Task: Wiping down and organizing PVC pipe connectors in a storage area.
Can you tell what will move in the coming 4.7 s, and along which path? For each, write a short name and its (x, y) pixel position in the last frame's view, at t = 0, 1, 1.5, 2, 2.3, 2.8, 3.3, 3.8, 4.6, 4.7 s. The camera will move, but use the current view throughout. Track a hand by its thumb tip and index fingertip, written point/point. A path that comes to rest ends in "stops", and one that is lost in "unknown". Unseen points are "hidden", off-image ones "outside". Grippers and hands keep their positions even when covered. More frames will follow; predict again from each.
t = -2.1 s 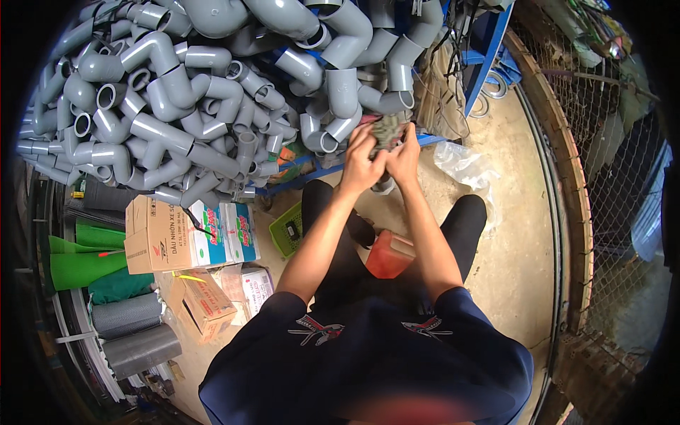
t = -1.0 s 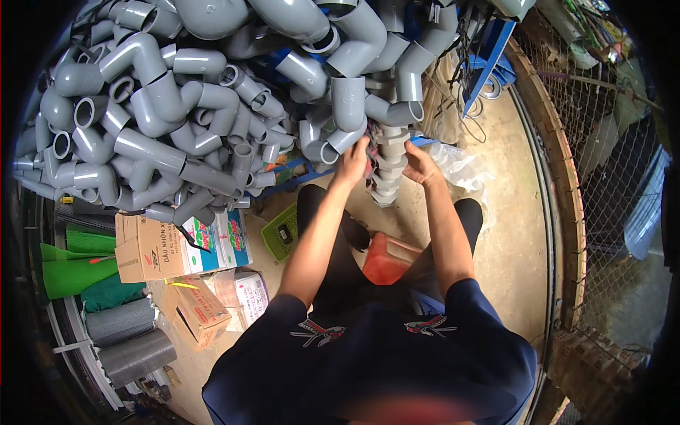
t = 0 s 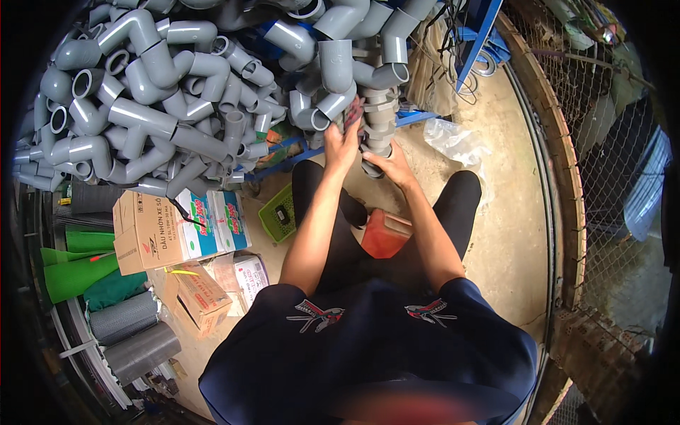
gray and red patterned rag: (354, 113) (382, 137) (392, 132) (348, 136) (361, 122) (373, 130) (366, 132) (379, 136) (374, 138) (370, 136)
looped string of gray threaded PVC connectors: (379, 125) (392, 107) (391, 102) (374, 117) (381, 108) (385, 100) (380, 101) (393, 102) stops
left hand: (359, 121)/(356, 112) (388, 153)/(385, 129) (402, 157)/(396, 134) (344, 131)/(343, 124) (371, 137)/(362, 118) (373, 144)/(368, 121) (363, 146)/(361, 129) (390, 159)/(388, 139) (386, 160)/(377, 139) (383, 154)/(372, 133)
right hand: (366, 154)/(372, 137) (381, 145)/(393, 127) (382, 139)/(384, 126) (363, 142)/(372, 129) (368, 142)/(378, 132) (370, 135)/(378, 118) (368, 133)/(385, 123) (387, 138)/(396, 126) (410, 134)/(386, 127) (408, 135)/(385, 128)

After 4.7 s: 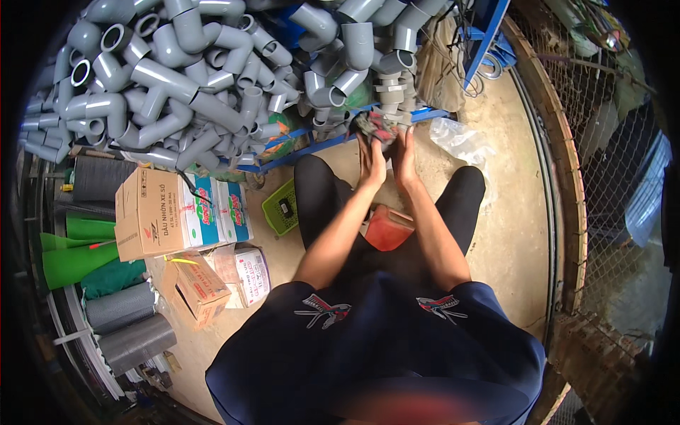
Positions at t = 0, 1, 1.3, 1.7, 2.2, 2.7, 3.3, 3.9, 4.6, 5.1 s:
gray and red patterned rag: (374, 127) (371, 142) (363, 139) (369, 138) (356, 141) (357, 142) (370, 149) (394, 142) (398, 114) (353, 140)
looped string of gray threaded PVC connectors: (394, 98) (393, 113) (385, 111) (386, 114) (376, 119) (379, 113) (380, 109) (379, 104) (397, 81) (388, 120)
left hand: (386, 145)/(376, 126) (381, 161)/(379, 151) (392, 144)/(385, 140) (397, 154)/(392, 145) (380, 162)/(369, 157) (388, 163)/(366, 163) (395, 173)/(382, 163) (427, 166)/(411, 156) (416, 143)/(403, 127) (333, 136)/(343, 135)
right hand: (410, 128)/(388, 122) (427, 142)/(398, 133) (417, 146)/(395, 139) (380, 164)/(388, 137) (376, 167)/(391, 148) (373, 168)/(384, 154) (384, 164)/(394, 142) (376, 159)/(388, 144) (394, 147)/(390, 135) (383, 165)/(389, 147)

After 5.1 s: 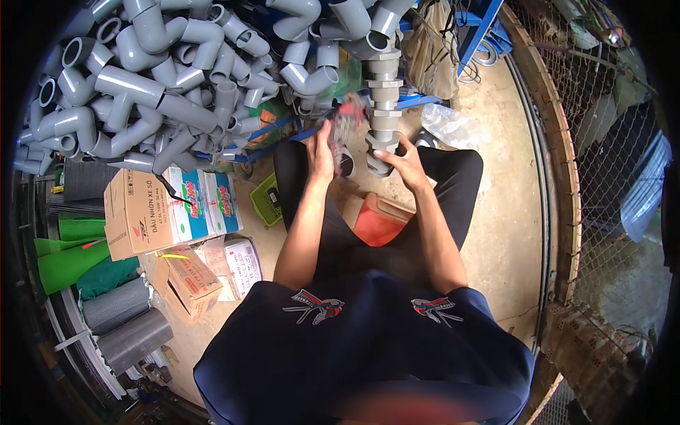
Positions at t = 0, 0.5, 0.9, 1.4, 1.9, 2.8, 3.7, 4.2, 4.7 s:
gray and red patterned rag: (345, 127) (352, 155) (365, 159) (347, 152) (375, 166) (379, 154) (340, 169) (363, 186) (369, 176)
looped string of gray threaded PVC connectors: (382, 106) (379, 108) (383, 104) (375, 96) (377, 99) (356, 104) (378, 100) (377, 104) (381, 106)
left hand: (324, 124)/(335, 122) (362, 171)/(355, 157) (382, 187)/(375, 169) (378, 181)/(365, 162) (390, 189)/(384, 175) (386, 172)/(385, 161) (321, 148)/(323, 145) (357, 153)/(367, 152) (365, 181)/(364, 174)
right hand: (377, 154)/(383, 135) (377, 180)/(372, 153) (375, 166)/(393, 142) (365, 164)/(384, 144) (370, 165)/(386, 135) (365, 166)/(370, 147) (372, 158)/(388, 133) (373, 186)/(383, 144) (374, 174)/(379, 146)

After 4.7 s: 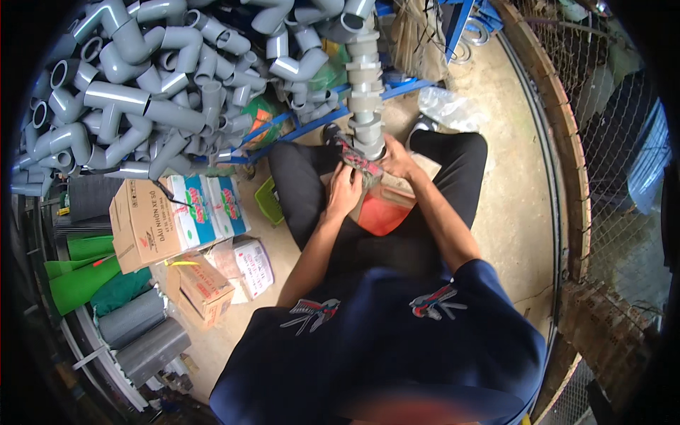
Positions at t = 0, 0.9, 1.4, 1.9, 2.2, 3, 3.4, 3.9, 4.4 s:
gray and red patterned rag: (362, 166) (383, 197) (366, 194) (397, 196) (382, 195) (346, 201) (319, 173) (381, 165) (373, 167)
looped string of gray threaded PVC connectors: (365, 96) (368, 119) (381, 113) (377, 108) (371, 105) (348, 120) (362, 129) (385, 113) (370, 116)
left hand: (358, 171)/(357, 165) (384, 218)/(375, 220) (358, 208)/(343, 205) (399, 205)/(409, 191) (382, 198)/(372, 177) (342, 183)/(352, 154) (302, 158)/(296, 161) (404, 191)/(408, 164) (391, 190)/(393, 184)
right hand: (368, 164)/(369, 135) (373, 189)/(393, 161) (388, 185)/(409, 155) (394, 178)/(402, 156) (374, 183)/(393, 155) (388, 138)/(371, 148) (408, 140)/(398, 144) (430, 146)/(409, 143) (417, 139)/(397, 144)

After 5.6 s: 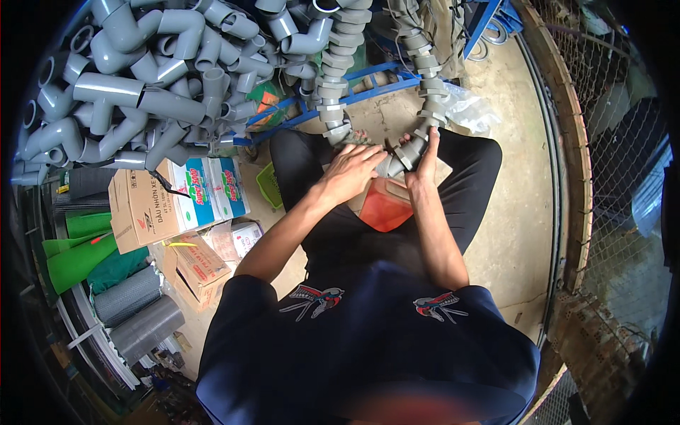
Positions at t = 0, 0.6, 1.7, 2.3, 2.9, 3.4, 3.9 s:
gray and red patterned rag: (362, 146) (384, 143) (407, 139) (363, 120) (404, 135) (415, 138) (424, 145)
looped string of gray threaded PVC connectors: (380, 106) (388, 102) (402, 84) (390, 84) (384, 76) (396, 71) (393, 64)
left hand: (374, 171)/(384, 155) (377, 163)/(388, 149) (400, 166)/(417, 159) (354, 125)/(360, 109) (391, 133)/(375, 104) (423, 139)/(417, 123) (427, 131)/(407, 98)
right hand: (436, 127)/(419, 131) (434, 133)/(421, 133) (395, 145)/(407, 132) (379, 143)/(395, 130) (378, 145)/(380, 139) (386, 159)/(414, 139) (433, 145)/(438, 137)

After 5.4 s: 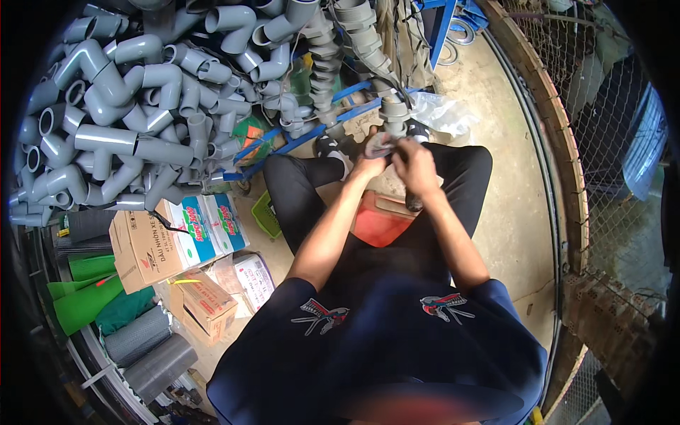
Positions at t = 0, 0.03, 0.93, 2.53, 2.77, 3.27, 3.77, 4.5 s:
gray and red patterned rag: (386, 149) (389, 146) (384, 123) (376, 194) (388, 165) (381, 141) (384, 138) (383, 149)
looped string of gray threaded PVC connectors: (361, 90) (355, 90) (355, 84) (356, 85) (361, 90) (357, 84) (360, 86) (304, 119)
left hand: (389, 144)/(385, 130) (398, 149)/(388, 130) (392, 145)/(387, 132) (388, 148)/(383, 127) (378, 161)/(380, 131) (395, 154)/(364, 132) (381, 176)/(376, 174) (364, 205)/(365, 203)
right hand: (391, 154)/(393, 141) (397, 150)/(398, 139) (373, 134)/(379, 126) (391, 163)/(394, 142) (396, 147)/(408, 133) (379, 115)/(393, 106) (391, 115)/(399, 102) (372, 151)/(373, 145)

